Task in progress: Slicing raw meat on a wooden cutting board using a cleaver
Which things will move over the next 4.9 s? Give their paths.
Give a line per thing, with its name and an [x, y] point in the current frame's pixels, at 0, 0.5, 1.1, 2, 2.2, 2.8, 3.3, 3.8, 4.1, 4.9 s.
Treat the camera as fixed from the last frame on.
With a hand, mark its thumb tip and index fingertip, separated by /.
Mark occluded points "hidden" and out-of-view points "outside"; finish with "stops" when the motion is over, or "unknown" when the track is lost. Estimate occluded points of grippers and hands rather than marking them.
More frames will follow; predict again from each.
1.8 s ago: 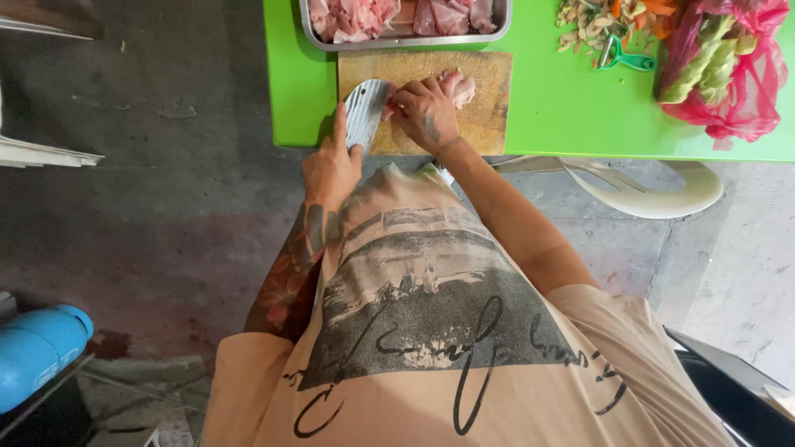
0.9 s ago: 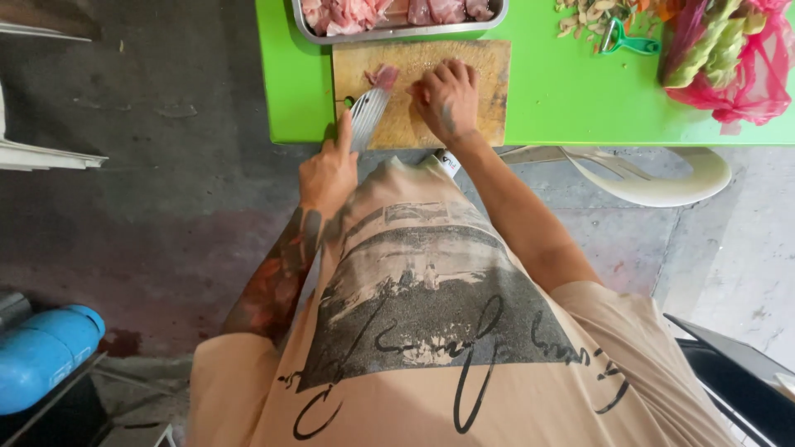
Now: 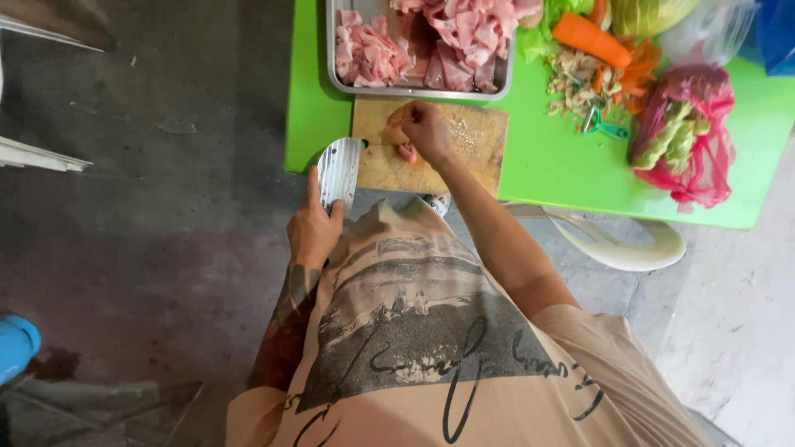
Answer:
steel cleaver: [339, 173] [322, 170] [337, 164] [341, 168] [345, 167] [342, 163] [330, 173] [402, 168] [436, 156] [415, 159]
small meat scrap: [407, 151] [407, 151] [389, 69] hidden hidden hidden hidden hidden hidden hidden
long strip of raw meat: hidden hidden hidden outside outside [561, 16] [451, 128] [423, 141] [470, 143] [448, 140]
left hand: [343, 207]/[315, 169] [328, 202]/[297, 166] [337, 192]/[311, 157] [339, 197]/[313, 164] [344, 197]/[318, 161] [340, 194]/[314, 156] [331, 204]/[301, 171] [390, 198]/[387, 152] [419, 177]/[423, 137] [395, 181]/[402, 146]
right hand: [401, 122]/[402, 121] [394, 68]/[394, 52] [380, 74]/[388, 65] [524, 3]/outside outside outside [476, 94]/[476, 91] [465, 168]/[472, 171] [456, 164]/[460, 166] [431, 157]/[437, 154]

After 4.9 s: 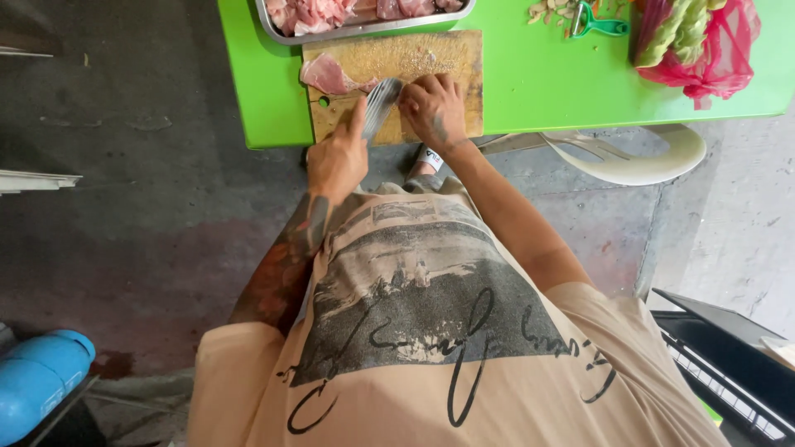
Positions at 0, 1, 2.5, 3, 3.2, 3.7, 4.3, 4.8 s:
steel cleaver: [379, 107] [359, 86] [306, 112] [351, 94] [349, 109] [345, 131] [335, 123] [353, 98]
long strip of raw meat: [330, 76] [314, 89] [314, 89] [375, 102] [376, 99] [367, 87] [369, 101] [372, 105]
small meat trimmings: hidden [415, 83] [417, 77] [450, 95] stops
left hand: [363, 136]/[361, 95] [344, 127]/[345, 84] [310, 151]/[272, 116] [347, 126]/[327, 81] [345, 140]/[321, 95] [338, 164]/[319, 118] [334, 160]/[307, 119] [349, 131]/[330, 90]
right hand: [400, 100]/[406, 97] [402, 86]/[408, 81] [398, 93]/[403, 77] [378, 99]/[376, 93] [376, 98]/[376, 95] [382, 84]/[387, 79] [371, 104]/[374, 98] [373, 101]/[376, 102]

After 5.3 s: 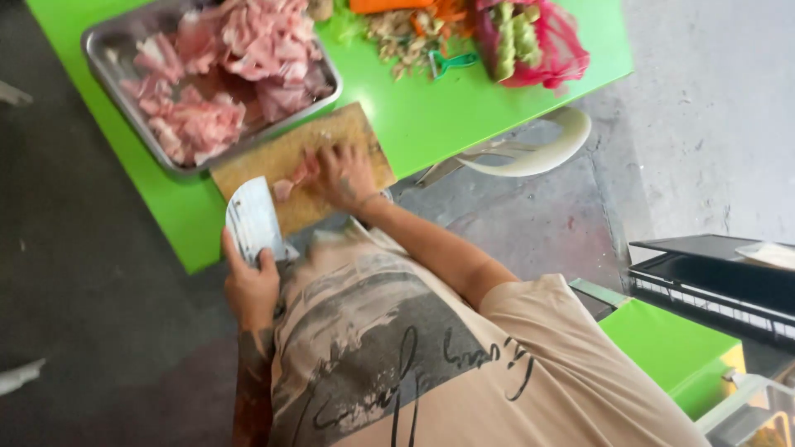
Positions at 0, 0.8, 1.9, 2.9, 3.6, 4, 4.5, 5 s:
long strip of raw meat: [284, 189] [284, 189] [264, 183] hidden hidden hidden hidden hidden
thin pink meat strip: hidden hidden hidden hidden [231, 92] [262, 157] [223, 131] [222, 131]
right hand: [302, 180]/[313, 160] [306, 177]/[305, 169] [272, 187]/[275, 182] [133, 54]/[168, 46] [220, 89]/[232, 72] [259, 144]/[257, 141] [233, 114]/[226, 105] [278, 165]/[279, 159]

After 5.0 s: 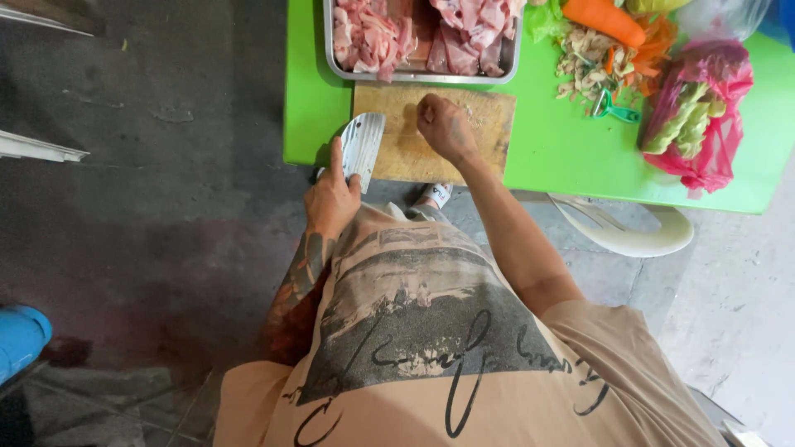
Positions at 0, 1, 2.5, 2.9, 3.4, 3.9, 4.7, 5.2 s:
steel cleaver: [361, 149] [358, 146] [360, 149] [359, 149] [345, 157] [359, 152] [356, 147] [349, 152]
small fatty meat piece: [426, 114] [403, 3] hidden hidden hidden hidden hidden hidden
pale square meat piece: hidden hidden [462, 109] [478, 112] [401, 128] [401, 128] [396, 127] [441, 102]
red marbled meat slab: hidden hidden [440, 131] [448, 130] [437, 130] [439, 136] [491, 137] [491, 137]
left hand: [357, 180]/[336, 139] [353, 176]/[331, 138] [356, 178]/[335, 140] [354, 177]/[332, 139] [342, 186]/[318, 150] [355, 180]/[335, 142] [353, 178]/[329, 141] [346, 182]/[320, 148]
right hand: [416, 117]/[421, 112] [412, 29]/[391, 15] [465, 111]/[455, 103] [472, 123]/[466, 118] [439, 128]/[441, 115] [431, 128]/[445, 133] [402, 123]/[409, 126] [450, 130]/[438, 125]

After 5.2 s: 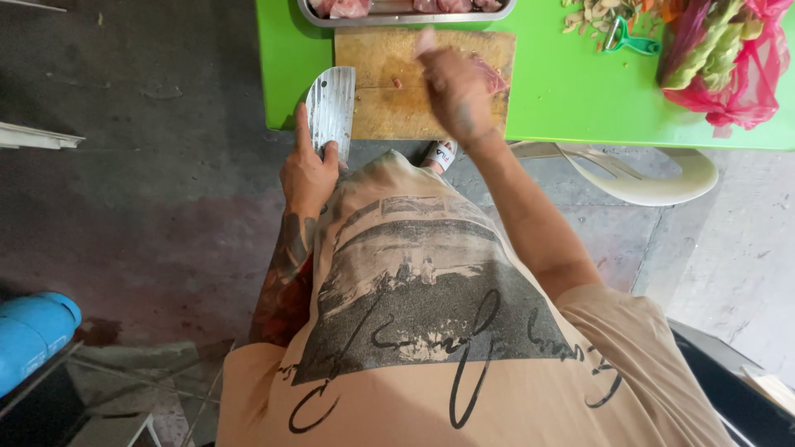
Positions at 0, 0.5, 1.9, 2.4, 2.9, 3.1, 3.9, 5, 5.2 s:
steel cleaver: [330, 110] [377, 98] [386, 98] [362, 121] [370, 80] [367, 101] [373, 105] [337, 111] [348, 112]
pale square meat piece: [427, 45] [408, 90] [413, 89] [398, 83] [398, 86] [398, 88] [403, 84] hidden hidden
red marbled meat slab: [487, 77] [487, 77] [487, 77] [487, 77] [487, 77] [487, 77] [487, 77] [487, 77] [469, 81]
left hand: [331, 144]/[298, 108] [369, 128]/[351, 84] [382, 127]/[359, 83] [354, 153]/[330, 108] [366, 111]/[343, 65] [365, 130]/[339, 83] [369, 136]/[347, 93] [338, 144]/[305, 104] [345, 146]/[319, 103]
right hand: [440, 77]/[427, 73] [411, 94]/[412, 86] [416, 90]/[412, 92] [421, 80]/[421, 76] [400, 84]/[400, 91] stops

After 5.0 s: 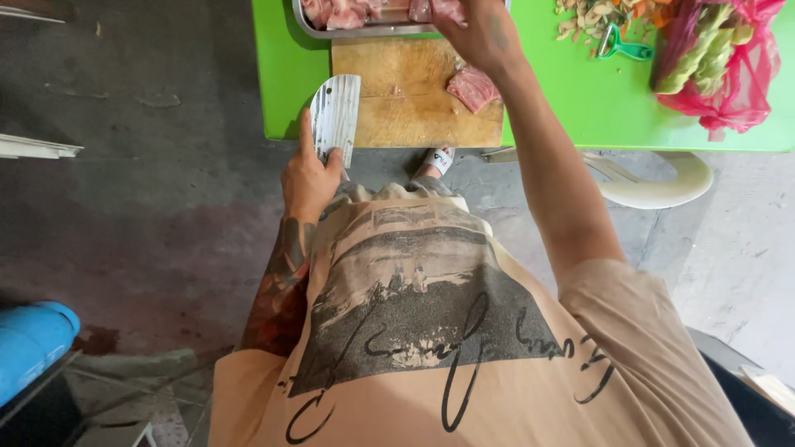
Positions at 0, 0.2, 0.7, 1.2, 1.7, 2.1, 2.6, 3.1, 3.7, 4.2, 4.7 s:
steel cleaver: [335, 117] [347, 117] [356, 105] [340, 107] [355, 110] [357, 110] [395, 89] [401, 90] [401, 101] [371, 115] [396, 89]
red marbled meat slab: [472, 88] [467, 86] [463, 88] [415, 85] [417, 84] [417, 84] [425, 91] [429, 95] [426, 92] [414, 84] [417, 88]
left hand: [337, 150]/[304, 111] [344, 151]/[318, 109] [351, 137]/[332, 92] [339, 139]/[310, 101] [352, 143]/[327, 100] [355, 144]/[331, 99] [387, 120]/[371, 69] [391, 120]/[376, 72] [394, 131]/[379, 83] [368, 150]/[343, 105] [384, 120]/[375, 74]

